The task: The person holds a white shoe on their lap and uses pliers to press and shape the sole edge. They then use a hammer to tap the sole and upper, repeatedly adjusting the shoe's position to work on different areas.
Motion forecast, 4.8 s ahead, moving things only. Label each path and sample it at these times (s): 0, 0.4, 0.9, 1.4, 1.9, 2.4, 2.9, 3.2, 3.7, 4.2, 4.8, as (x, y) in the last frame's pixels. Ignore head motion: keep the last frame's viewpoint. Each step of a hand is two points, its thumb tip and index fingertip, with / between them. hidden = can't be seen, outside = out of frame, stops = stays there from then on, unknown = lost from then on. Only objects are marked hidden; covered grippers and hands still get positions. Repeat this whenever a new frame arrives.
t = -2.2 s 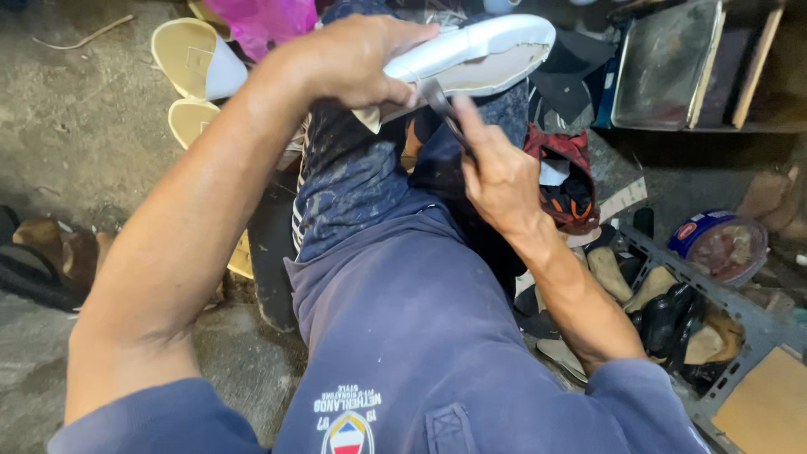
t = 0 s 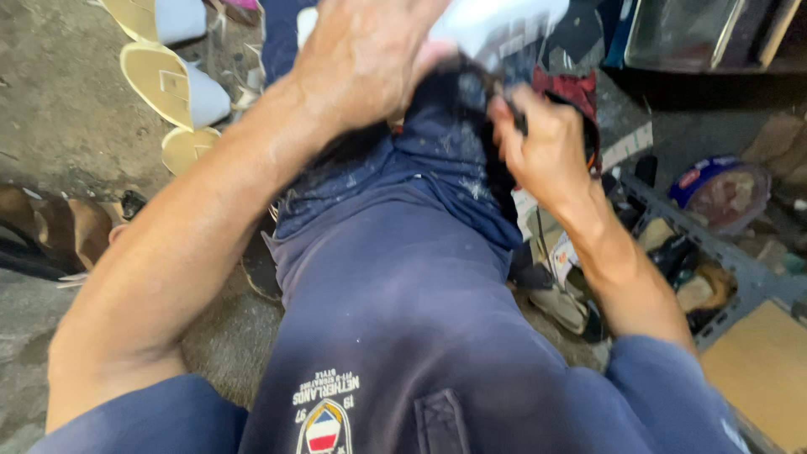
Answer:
white shoe: (451, 25) (441, 33) (435, 43) (422, 27) (420, 25) (416, 33) (425, 31) (421, 33) (410, 38) stops
metal pincer pliers: (497, 93) (509, 97) (459, 215) (468, 189) stops
cobbler's hammer: hidden hidden hidden hidden (608, 40) (590, 44) (653, 28) (586, 19) (465, 85) (441, 99) (569, 59)
left hand: (451, 72)/(463, 2) (465, 64)/outside (475, 55)/(457, 10) (434, 45)/outside (425, 43)/(464, 2) (428, 44)/(477, 2) (430, 49)/outside (449, 19)/outside outside outside outside
right hand: (497, 111)/(509, 129) (510, 112)/(528, 119) (495, 186)/(490, 158) unknown

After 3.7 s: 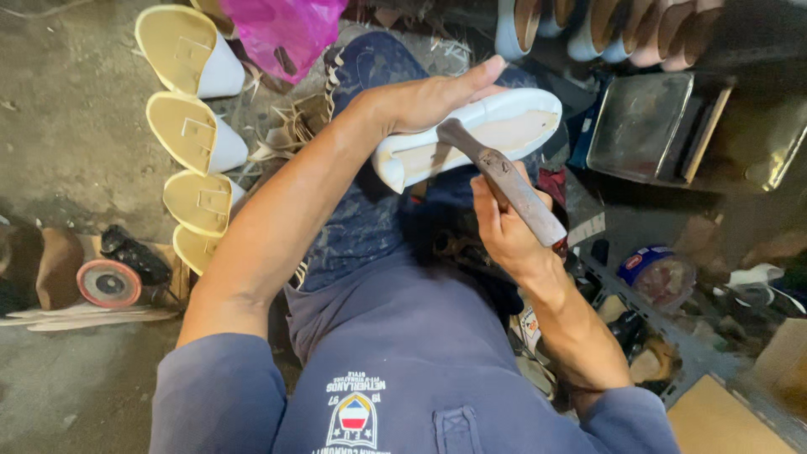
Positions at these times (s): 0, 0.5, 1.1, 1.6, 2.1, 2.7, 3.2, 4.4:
white shoe: (467, 137) (469, 136) (467, 137) (486, 206) (490, 141) (488, 155) (496, 137) (495, 133)
cobbler's hammer: (502, 177) (480, 184) (581, 170) (662, 194) (613, 171) (567, 102) (546, 199) (632, 150)
left hand: (498, 54)/(522, 102) (495, 51)/(522, 99) (492, 73)/(503, 111) (455, 254)/(469, 172) (476, 186)/(468, 124) (476, 191)/(473, 133) (473, 180)/(465, 121) (474, 182)/(465, 124)
right hand: (486, 179)/(487, 153) (470, 194)/(477, 175) (536, 175)/(537, 173) (634, 199)/(633, 186) (582, 172)/(576, 152) (546, 128)/(546, 114) (525, 197)/(547, 188) (599, 147)/(599, 130)

